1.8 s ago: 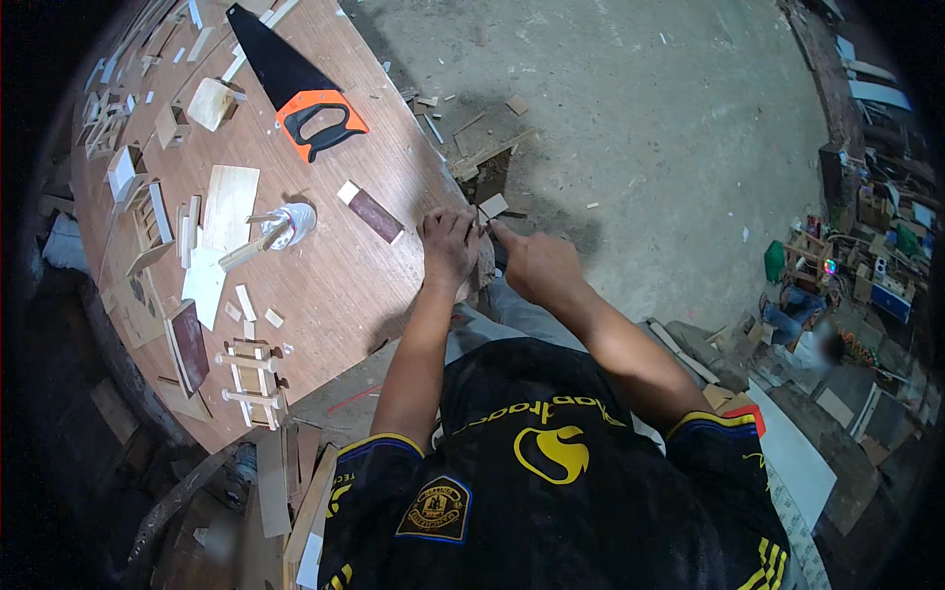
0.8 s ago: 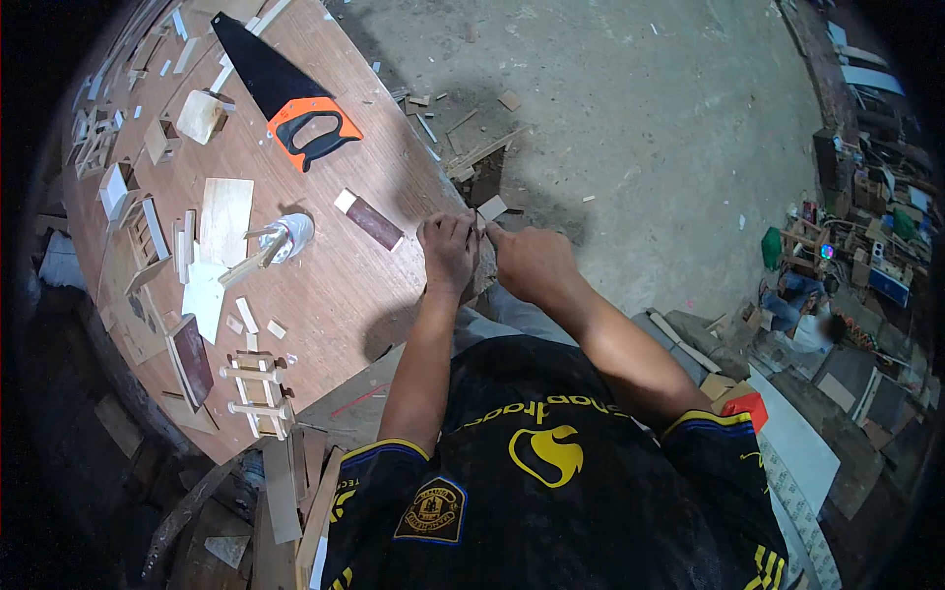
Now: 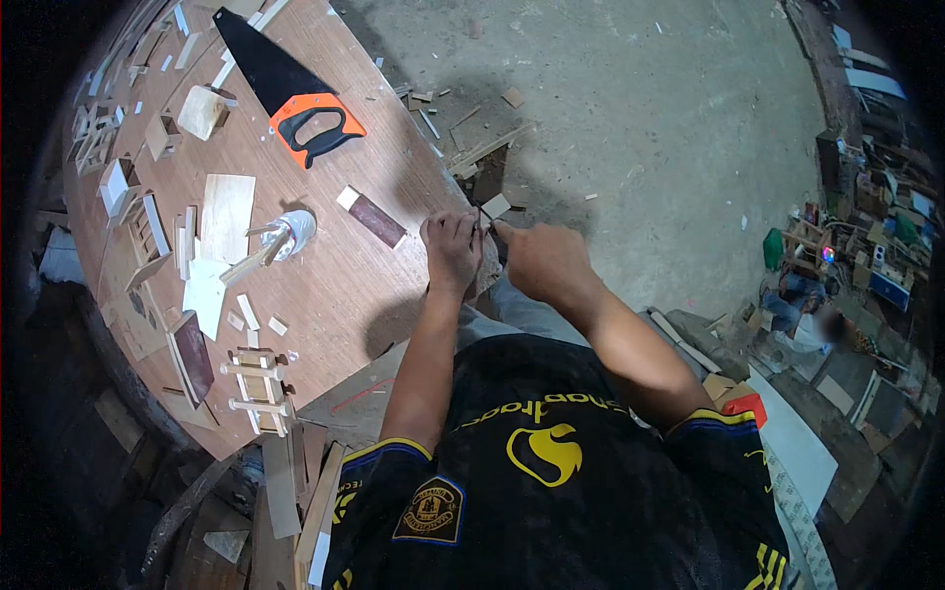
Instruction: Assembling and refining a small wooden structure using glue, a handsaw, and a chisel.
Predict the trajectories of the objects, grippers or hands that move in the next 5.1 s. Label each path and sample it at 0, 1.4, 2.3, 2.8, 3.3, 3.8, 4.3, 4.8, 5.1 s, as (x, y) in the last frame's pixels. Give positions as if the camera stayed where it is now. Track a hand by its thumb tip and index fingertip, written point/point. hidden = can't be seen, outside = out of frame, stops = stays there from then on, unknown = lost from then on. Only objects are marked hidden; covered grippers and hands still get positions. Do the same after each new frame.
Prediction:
thin saw blade with black handle: (489, 220) (506, 171) (502, 225) (497, 225) (488, 211) stops
right hand: (518, 245)/(508, 234) (510, 236)/(508, 233) (531, 271)/(522, 233) (530, 278)/(516, 243) stops

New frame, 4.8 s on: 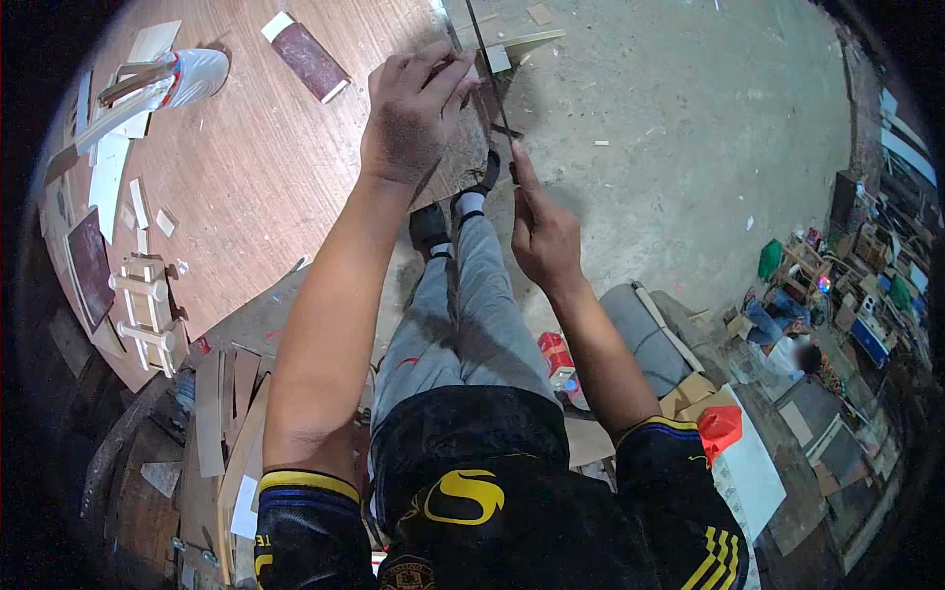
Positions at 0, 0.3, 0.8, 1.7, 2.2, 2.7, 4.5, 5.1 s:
thin saw blade with black handle: (495, 88) (496, 89) (490, 88) (494, 83) (498, 76) (502, 35) (482, 42) (480, 44)
right hand: (518, 203)/(520, 145) (517, 198)/(516, 145) (512, 208)/(511, 145) (513, 184)/(517, 126) (524, 176)/(528, 116) (496, 136)/(507, 61) (495, 144)/(506, 75) (491, 150)/(503, 77)

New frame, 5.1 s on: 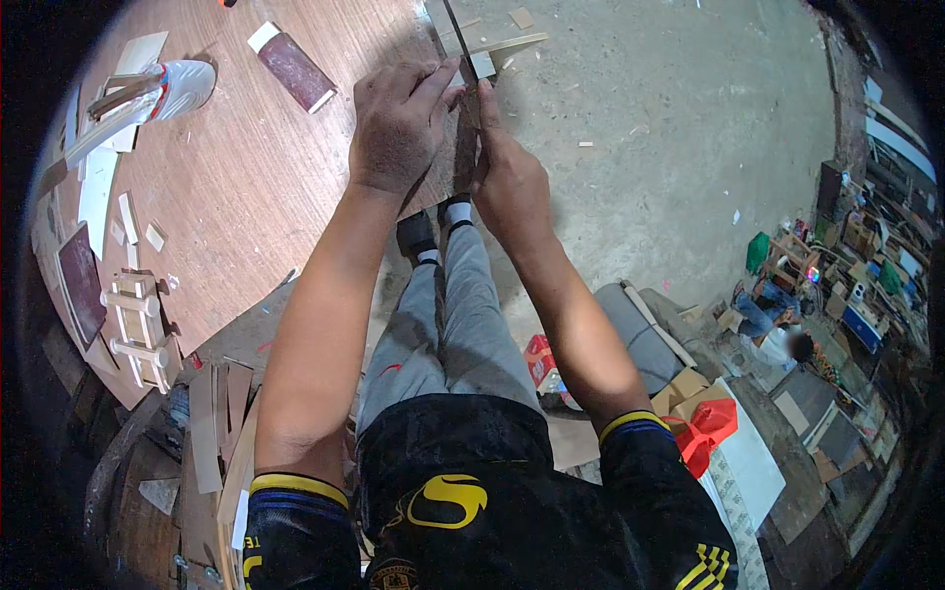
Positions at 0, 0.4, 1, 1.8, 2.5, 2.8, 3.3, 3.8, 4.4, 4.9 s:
thin saw blade with black handle: (465, 52) (469, 53) (475, 75) (471, 73) (556, 139) (493, 49) (461, 46) (463, 44) (457, 42) (465, 55)
right hand: (478, 156)/(489, 84) (475, 165)/(492, 93) (502, 196)/(508, 129) (504, 193)/(501, 122) (542, 255)/(554, 191) (524, 162)/(521, 91) (500, 146)/(488, 85) (498, 153)/(490, 86) (505, 151)/(497, 78) (517, 148)/(507, 87)

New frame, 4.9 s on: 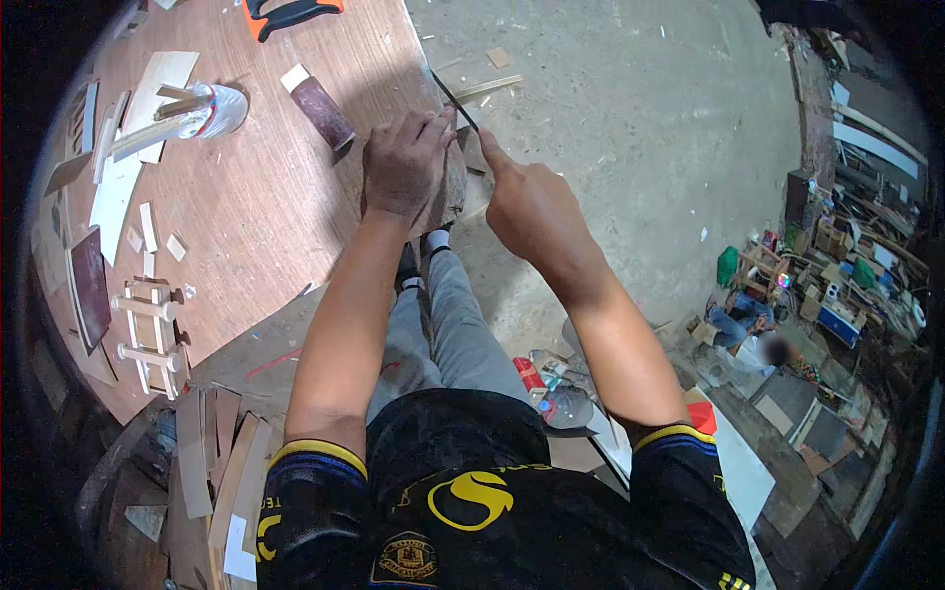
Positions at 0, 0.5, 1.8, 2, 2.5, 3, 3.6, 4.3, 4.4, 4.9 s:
thin saw blade with black handle: (458, 106) (452, 100) (473, 111) (462, 109) (467, 109) (463, 107) (468, 103) (476, 82) (476, 78) (474, 116)
small flat wooden strip: (461, 117) (464, 121) (469, 127) (466, 126) (467, 126) (463, 125) (473, 131) (465, 134) (458, 139) (457, 137)
left hand: (450, 135)/(450, 110) (451, 138)/(449, 118) (462, 145)/(462, 118) (458, 145)/(458, 120) (458, 138)/(452, 118) (439, 75)/(419, 55) (437, 93)/(423, 69) (448, 115)/(435, 92) (459, 144)/(448, 109) (453, 155)/(452, 124)
right hand: (498, 183)/(490, 132) (492, 166)/(476, 117) (519, 154)/(498, 123) (510, 147)/(489, 122) (514, 154)/(491, 127) (501, 143)/(491, 132) (513, 170)/(500, 137) (472, 136)/(481, 143) (471, 137)/(482, 142) (534, 194)/(515, 141)

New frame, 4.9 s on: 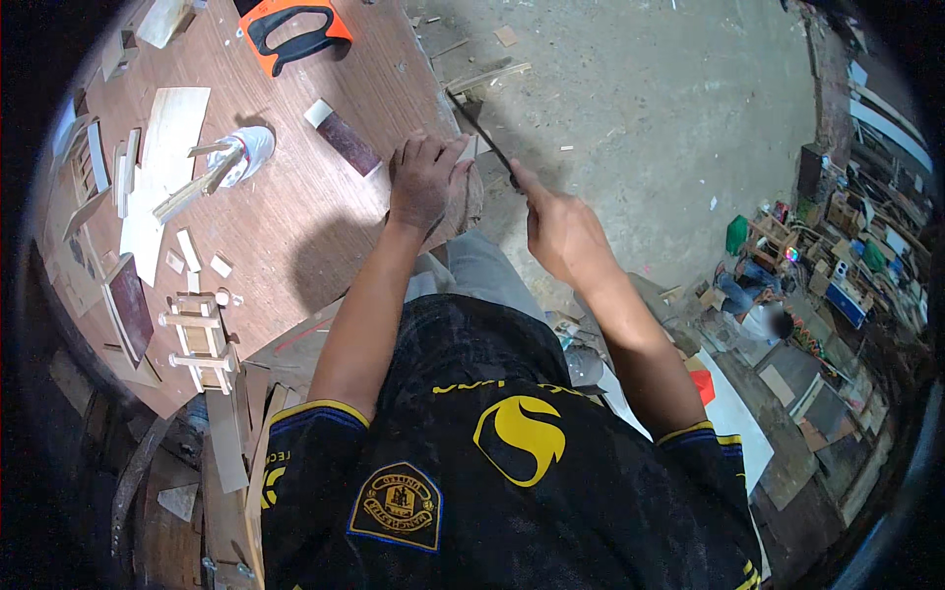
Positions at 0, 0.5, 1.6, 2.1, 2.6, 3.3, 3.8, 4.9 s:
right hand: (541, 209)/(524, 161) (541, 230)/(521, 178) (514, 188)/(500, 156) (511, 177)/(494, 150) (517, 169)/(504, 152) (509, 169)/(490, 147) (531, 175)/(506, 147) (555, 198)/(530, 159)

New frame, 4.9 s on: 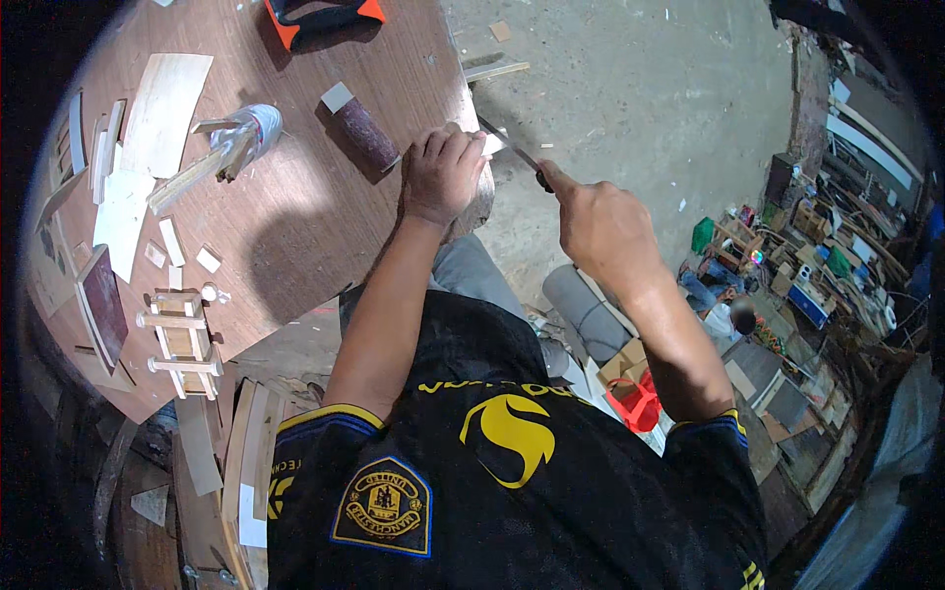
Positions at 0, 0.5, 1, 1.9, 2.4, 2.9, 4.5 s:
thin saw blade with black handle: (517, 150) (521, 151) (520, 158) (499, 141) (505, 145) (504, 147) (488, 131)
right hand: (574, 207)/(549, 168) (583, 212)/(557, 170) (580, 218)/(552, 177) (541, 187)/(517, 157) (542, 184)/(515, 157) (538, 187)/(511, 156) (528, 173)/(504, 148)

